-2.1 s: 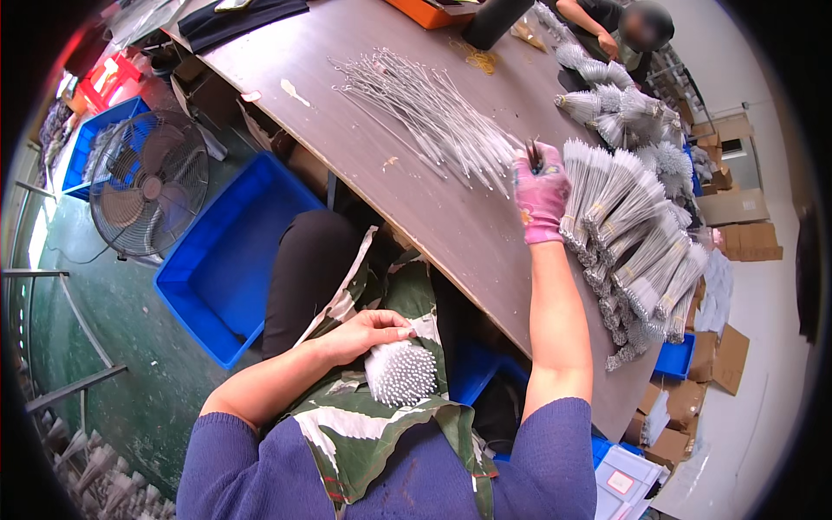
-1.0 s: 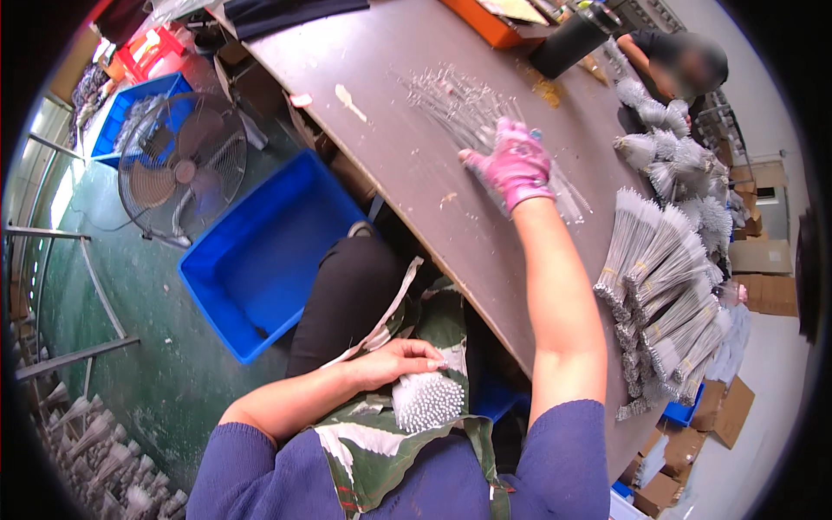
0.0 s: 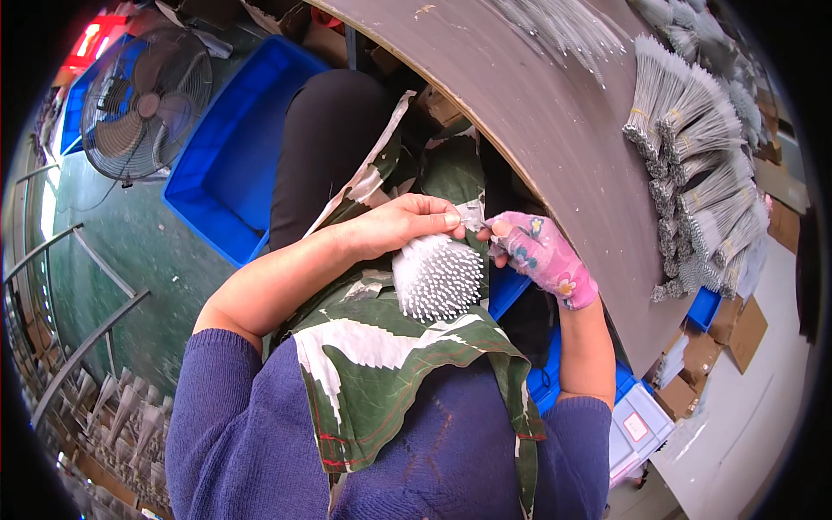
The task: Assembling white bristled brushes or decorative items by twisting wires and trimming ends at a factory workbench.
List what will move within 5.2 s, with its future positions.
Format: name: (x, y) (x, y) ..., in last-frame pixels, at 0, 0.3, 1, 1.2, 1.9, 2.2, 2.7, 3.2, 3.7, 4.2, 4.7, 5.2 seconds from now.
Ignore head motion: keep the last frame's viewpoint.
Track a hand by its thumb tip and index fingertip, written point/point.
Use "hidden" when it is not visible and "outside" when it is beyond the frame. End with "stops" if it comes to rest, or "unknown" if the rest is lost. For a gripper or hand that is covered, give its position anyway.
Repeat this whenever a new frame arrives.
bundle of white bristled wire brushes: (437, 277) (435, 278) (439, 273) (445, 263) (500, 261) (499, 257) (498, 257) (485, 267) (489, 282) (471, 319) stops
small thread snips: (499, 244) (498, 245) (501, 248) (502, 248) (570, 254) (570, 251) (566, 251) (552, 257) (549, 279) (530, 320) (548, 272) (545, 254)
left hand: (458, 220)/(462, 235) (455, 221)/(458, 238) (436, 237)/(450, 234) (455, 218)/(464, 219) (491, 202)/(510, 210) (479, 179)/(490, 172) (424, 196)/(432, 146) (216, 113)/(197, 84) (488, 227)/(503, 232) (505, 253)/(506, 258) stops
right hand: (500, 221)/(483, 237) (496, 224)/(482, 241) (447, 289)/(455, 235) (454, 269)/(463, 228) (543, 262)/(519, 220) (544, 261)/(525, 225) (541, 265)/(529, 217) (522, 273)/(512, 232) (514, 290)/(508, 247) (506, 330)/(503, 274) (562, 250)/(532, 252) (509, 270)/(507, 263)

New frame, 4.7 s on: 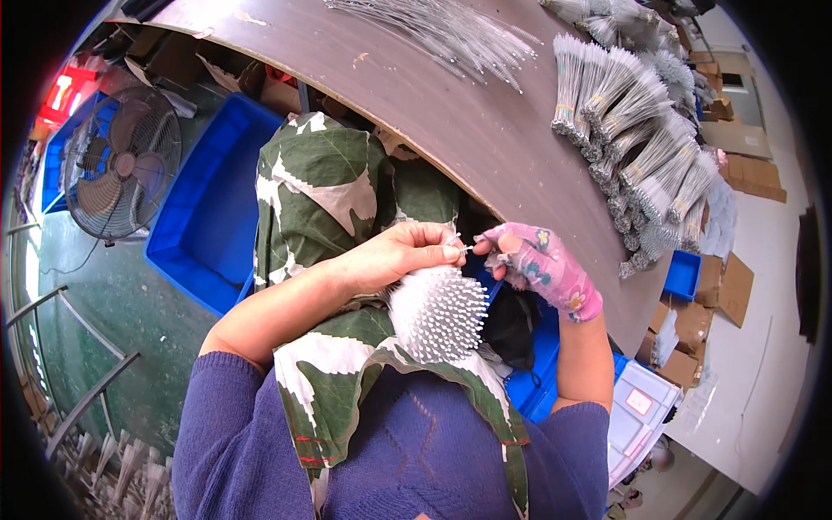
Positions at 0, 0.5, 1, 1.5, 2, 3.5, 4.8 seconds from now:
small thread snips: (498, 259) (490, 242) (502, 240) (496, 262) (486, 262) (482, 270) (483, 283)
left hand: (457, 252)/(460, 259) (455, 253)/(461, 258) (462, 253)/(461, 258) (463, 259)/(468, 262) (461, 252)/(470, 257) (460, 256)/(463, 260) (466, 279)/(463, 283)
right hand: (504, 236)/(482, 246) (461, 261)/(459, 258) (506, 224)/(479, 241) (502, 251)/(494, 264) (491, 250)/(482, 275) (497, 263)/(483, 282) (494, 276)/(506, 293)

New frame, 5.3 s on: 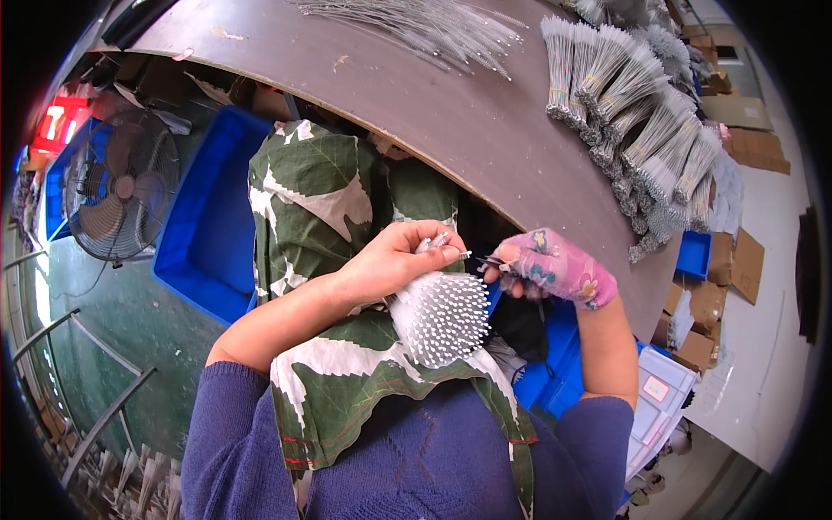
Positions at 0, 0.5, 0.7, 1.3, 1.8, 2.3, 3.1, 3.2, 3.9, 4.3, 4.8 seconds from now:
bundle of white bristled wire brushes: (441, 316) (435, 313) (435, 314) (430, 318) (427, 314) (426, 313) (432, 308) (430, 308) (430, 293) (431, 280) (416, 234)
small thread snips: (491, 263) (481, 267) (482, 270) (471, 276) (487, 271) (474, 266) (475, 256) (474, 254) (456, 234) (474, 209) (459, 167)
single white wire brush: hidden hidden hidden hidden hidden hidden hidden hidden hidden (434, 220) (418, 173)
left hand: (460, 252)/(462, 257) (452, 242)/(453, 256) (451, 243)/(452, 256) (452, 252)/(454, 259) (447, 249)/(451, 253) (443, 251)/(450, 253) (448, 243)/(453, 247) (445, 239)/(450, 244) (432, 221)/(437, 234) (425, 213)/(431, 224) (404, 176)/(424, 192)
right hand: (500, 249)/(499, 277) (483, 242)/(467, 271) (482, 243)/(464, 270) (484, 254)/(453, 270) (491, 251)/(476, 266) (475, 255)/(477, 269) (480, 246)/(483, 271) (480, 242)/(481, 270) (470, 222)/(452, 240) (447, 210)/(449, 192) (427, 166)/(430, 158)

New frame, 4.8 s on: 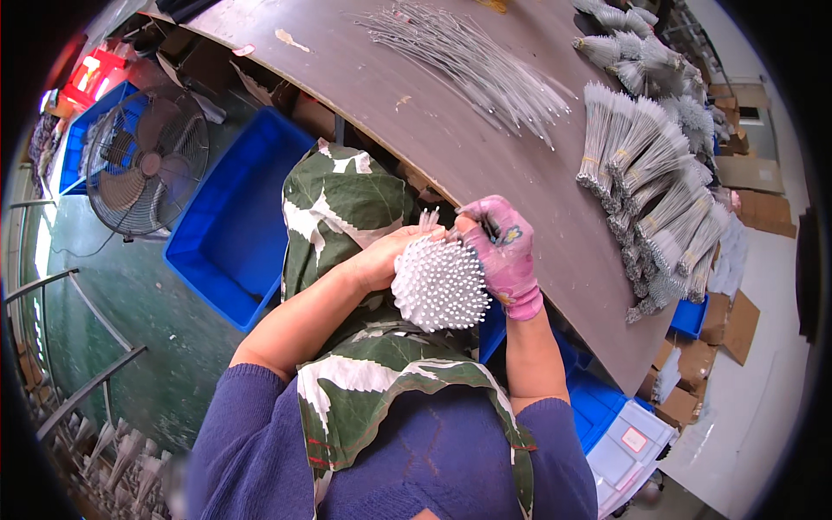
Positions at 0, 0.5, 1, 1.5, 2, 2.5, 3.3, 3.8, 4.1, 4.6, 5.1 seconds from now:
bundle of white bristled wire brushes: (439, 282) (441, 275) (448, 277) (462, 287) (459, 277) (458, 280) (469, 250) (453, 255) stops
small thread snips: (490, 229) (605, 119) (485, 219) (510, 232) (510, 226) (514, 229) (500, 189) (497, 187) (505, 196) (540, 250) (509, 265)
single white wire brush: (452, 229) (562, 89) hidden hidden hidden hidden hidden hidden hidden hidden hidden
left hand: (437, 227)/(452, 244) (440, 224)/(453, 246) (429, 215)/(455, 237) (449, 260)/(467, 255) (448, 258)/(455, 249) (442, 258)/(454, 247) (462, 273)/(452, 243) (440, 248)/(447, 233) (440, 254)/(446, 239) (434, 247)/(442, 234) (436, 255)/(443, 239)
right hand: (461, 223)/(466, 216) (588, 97)/(589, 99) (463, 221)/(455, 221) (486, 225)/(482, 228) (491, 219)/(480, 224) (495, 223)/(484, 224) (479, 184)/(470, 185) (478, 189)/(467, 185) (489, 192)/(476, 183) (556, 227)/(513, 231) (516, 265)/(521, 276)

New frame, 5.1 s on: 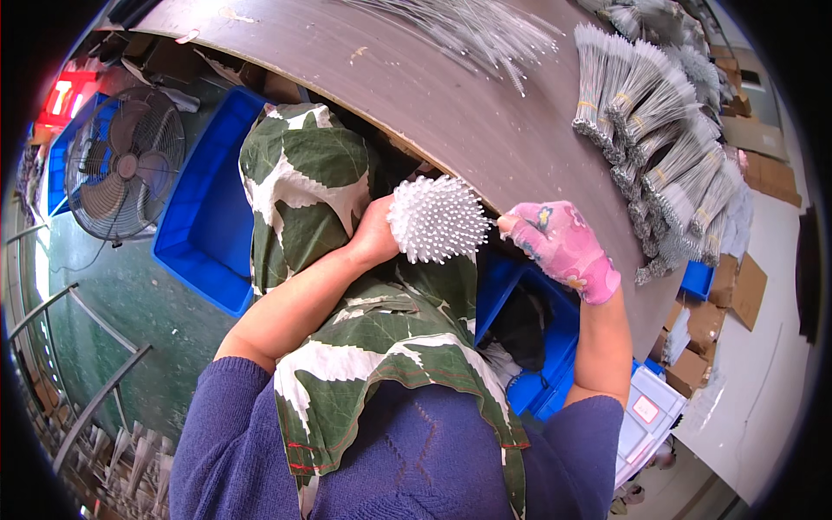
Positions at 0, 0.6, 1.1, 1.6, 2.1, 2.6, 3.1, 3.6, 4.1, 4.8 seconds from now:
bundle of white bristled wire brushes: (437, 218) (441, 231) (440, 227) (443, 234) (448, 239) (450, 244) (449, 247) (450, 251) (449, 252) (449, 245)
small thread snips: (501, 224) (494, 244) (501, 216) (494, 215) (477, 227) (477, 233) (479, 239) (481, 243) (479, 248) (479, 240)
left hand: (421, 217)/(427, 199) (431, 230)/(433, 212) (431, 228)/(436, 206) (434, 235)/(436, 211) (433, 244)/(437, 215) (430, 245)/(438, 220) stops
right hand: (508, 222)/(515, 235) (493, 239)/(517, 241) (503, 206)/(511, 229) (492, 206)/(501, 227) (472, 218)/(491, 234) (469, 230)/(490, 231) (475, 235)/(496, 240) (478, 236)/(496, 258) stops

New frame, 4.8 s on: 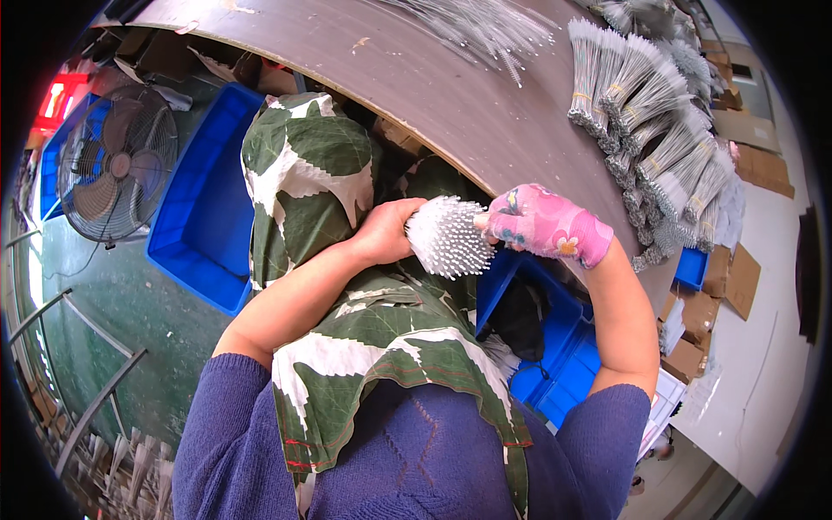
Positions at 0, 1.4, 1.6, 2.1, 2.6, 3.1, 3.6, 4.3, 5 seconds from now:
small thread snips: (481, 226) (478, 240) (480, 239) (479, 239) (476, 236) (474, 240) stops
right hand: (479, 223)/(499, 241) (477, 235)/(493, 255) (476, 235)/(493, 257) (477, 234)/(493, 255) (475, 234)/(483, 248) (478, 238)/(485, 246) (472, 240)/(494, 243) (472, 235)/(493, 241) (474, 238)/(486, 255)

